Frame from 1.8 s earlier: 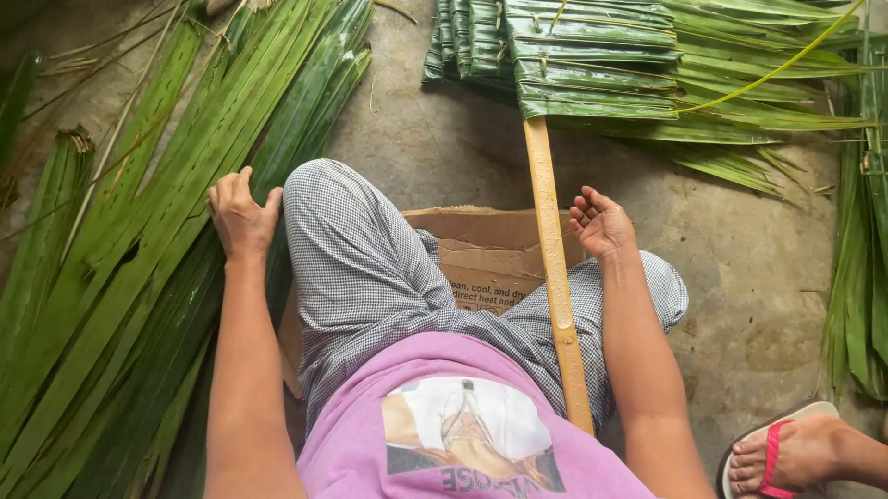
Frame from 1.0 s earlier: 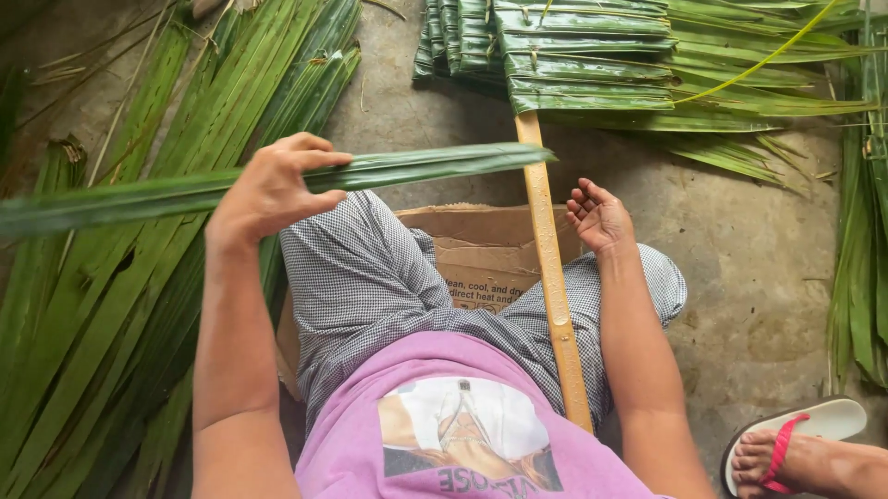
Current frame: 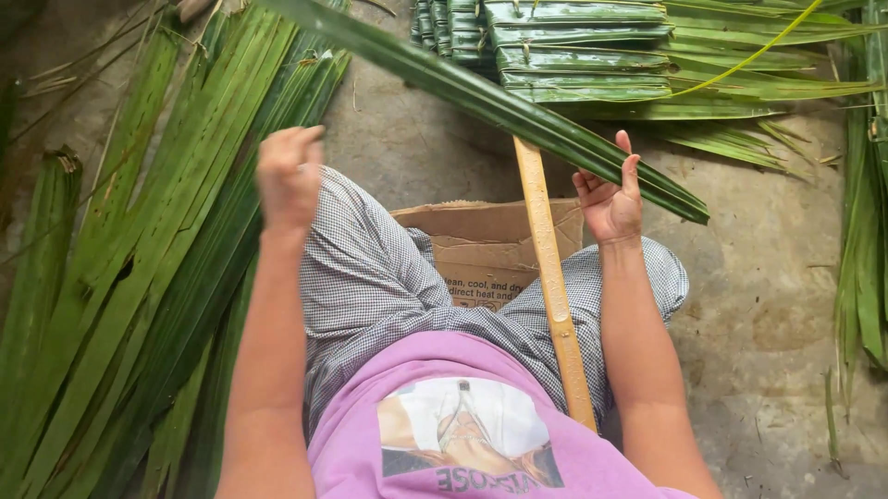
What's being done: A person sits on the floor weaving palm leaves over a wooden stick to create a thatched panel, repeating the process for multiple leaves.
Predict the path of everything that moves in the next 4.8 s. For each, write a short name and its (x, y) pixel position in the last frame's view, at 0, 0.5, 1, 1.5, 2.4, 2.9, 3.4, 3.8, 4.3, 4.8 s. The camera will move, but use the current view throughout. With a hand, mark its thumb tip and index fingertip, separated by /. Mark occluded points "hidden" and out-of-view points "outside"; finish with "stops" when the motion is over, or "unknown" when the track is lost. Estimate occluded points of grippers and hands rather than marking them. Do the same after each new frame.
long dark green palm leaf: (479, 100) (473, 90) (467, 98) (455, 95) (362, 113) (400, 140) (412, 141) (412, 145) (428, 135) (446, 144)
long dark green palm leaf: hidden hidden hidden (222, 200) (341, 177) (367, 116) (396, 151) (395, 156) (415, 140) (446, 137)
left hand: (319, 147)/(323, 132) (271, 212)/(246, 178) (259, 213)/(231, 183) (202, 242)/(189, 214) (451, 192)/(464, 142) (554, 146)/(550, 127) (562, 172)/(548, 158) (581, 164)/(552, 158) (565, 164)/(572, 133) (489, 139)/(483, 121)
right hand: (639, 155)/(625, 134) (624, 159)/(615, 137) (625, 160)/(613, 136) (627, 156)/(613, 137) (619, 156)/(604, 153) (598, 162)/(588, 163) (603, 160)/(603, 129) (605, 160)/(602, 132) (608, 155)/(599, 154) (603, 162)/(600, 163)

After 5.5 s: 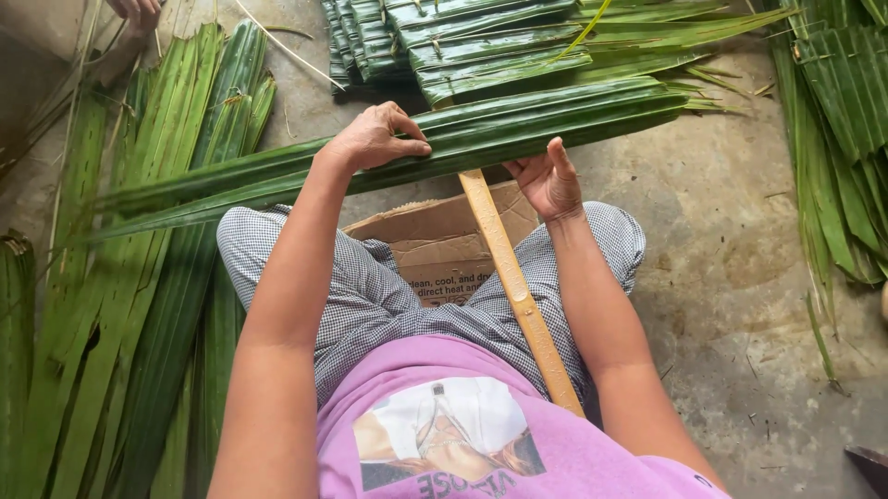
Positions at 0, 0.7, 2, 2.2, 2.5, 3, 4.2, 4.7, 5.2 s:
long dark green palm leaf: (395, 150) (352, 146) (346, 153) (330, 153) (342, 152) (338, 158) (330, 168) (345, 170) (352, 169)
long dark green palm leaf: (388, 166) (365, 172) (337, 188) (323, 186) (328, 183) (329, 185) (323, 193) (334, 191) (337, 192)
left hand: (430, 153)/(424, 147) (443, 138)/(462, 116) (437, 146)/(451, 128) (443, 145)/(444, 122) (445, 165)/(438, 120) (446, 166)/(440, 118) (412, 135)/(415, 126) (406, 137)/(407, 139) (432, 139)/(420, 146)
right hand: (559, 136)/(536, 113) (530, 137)/(519, 133) (527, 125)/(519, 130) (517, 109)/(511, 112) (503, 106)/(502, 110) (498, 106)/(497, 112) (464, 113)/(479, 122) stops

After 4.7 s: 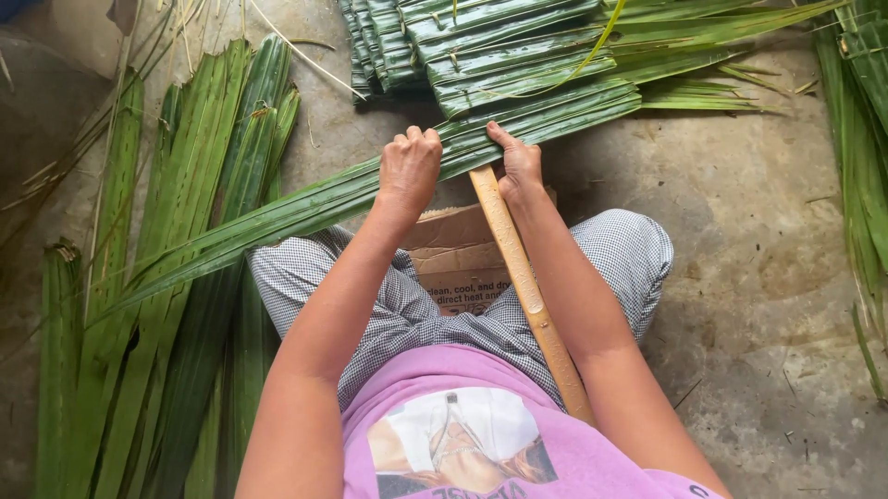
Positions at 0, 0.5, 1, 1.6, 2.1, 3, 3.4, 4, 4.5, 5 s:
long dark green palm leaf: (364, 180) (371, 180) (398, 178) (475, 131) (530, 104) (532, 110) (531, 107) (535, 104) (543, 103) (537, 121)
long dark green palm leaf: (354, 201) (356, 201) (391, 206) (475, 149) (537, 120) (547, 124) (546, 127) (546, 118) (554, 118) (547, 137)
left hand: (424, 147)/(425, 149) (450, 148)/(438, 155) (475, 125)/(456, 145) (467, 117)/(464, 124) (471, 116)/(468, 122) (465, 114)/(466, 121) (465, 111)/(467, 120) (469, 119)/(469, 128) (467, 115)/(468, 122) (465, 108)/(454, 120)
right hand: (483, 122)/(498, 129) (484, 121)/(496, 128) (480, 127)/(489, 132) (491, 124)/(502, 160) (545, 108)/(552, 122) (553, 98)/(555, 111) (550, 106)/(553, 114) (565, 78)/(551, 106) (566, 98)/(574, 100) (556, 116)/(562, 124)

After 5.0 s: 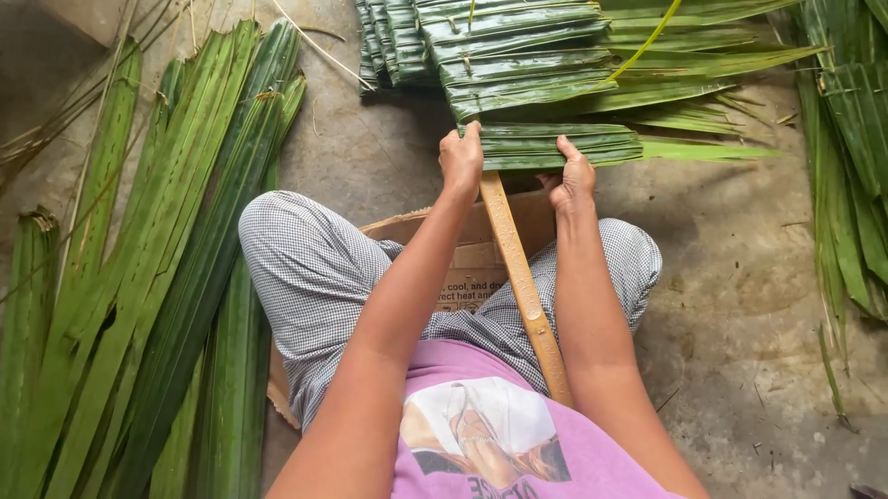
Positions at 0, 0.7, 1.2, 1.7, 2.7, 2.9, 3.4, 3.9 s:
long dark green palm leaf: (544, 139) (539, 142) (535, 136) (531, 132) (534, 115) stops
long dark green palm leaf: (552, 154) (548, 158) (545, 149) (541, 144) (541, 131) stops
left hand: (479, 120)/(465, 131) (439, 134)/(470, 134) (452, 160)/(481, 175) (450, 156)/(483, 176) (457, 107)/(437, 134) (454, 109)/(436, 134) (474, 107)/(447, 127) (472, 106)/(444, 129)
right hand: (561, 135)/(565, 143) (555, 140)/(560, 145) (556, 136)/(561, 144) (557, 132)/(565, 142) (546, 108)/(550, 105) (545, 110)/(549, 108) (544, 112)/(547, 112) (501, 109)/(485, 136)

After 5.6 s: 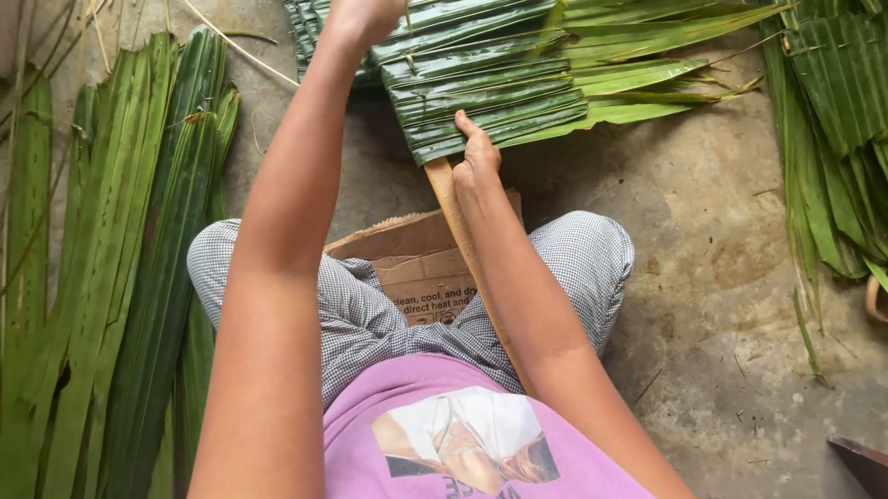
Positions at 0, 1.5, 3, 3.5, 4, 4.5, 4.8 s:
thin yellow-green stitching strip: hidden (623, 170) (635, 134) (646, 148) (650, 153) (657, 165) (657, 166)
right hand: (454, 109)/(465, 124) (450, 109)/(456, 101) (454, 106)/(459, 106) (452, 107)/(461, 106) (454, 109)/(457, 107) (458, 107)/(463, 107) (456, 97)/(465, 105)

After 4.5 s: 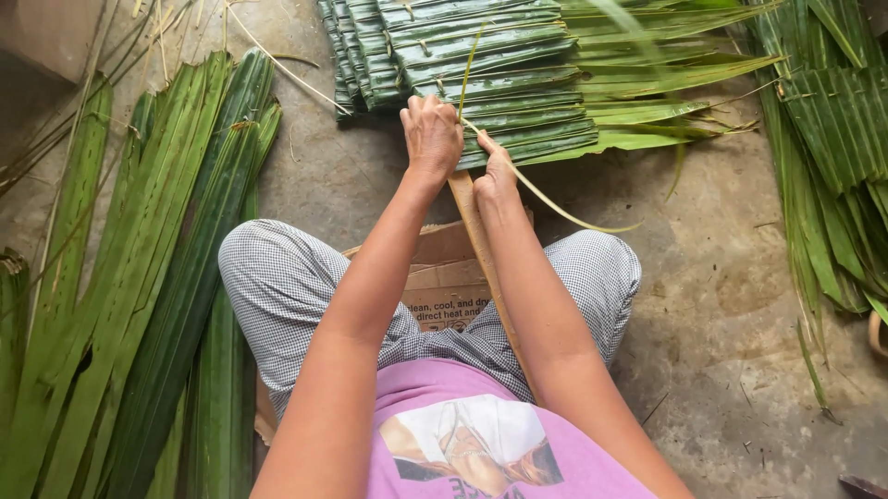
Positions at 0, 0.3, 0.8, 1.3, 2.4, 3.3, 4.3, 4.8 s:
wooden stick with thatched leaf panel: (451, 141) (456, 142) (458, 145) (455, 151) (455, 155) stops
thin yellow-green stitching strip: (666, 194) (667, 193) (695, 204) (640, 201) (646, 198) (668, 178) (637, 193) (636, 192)
left hand: (456, 124)/(454, 126) (433, 130)/(433, 131) (462, 154)/(463, 153) (432, 187)/(437, 179) (451, 182)/(452, 186) (451, 181)/(454, 187) (464, 180)/(462, 177) (464, 163)/(464, 153)

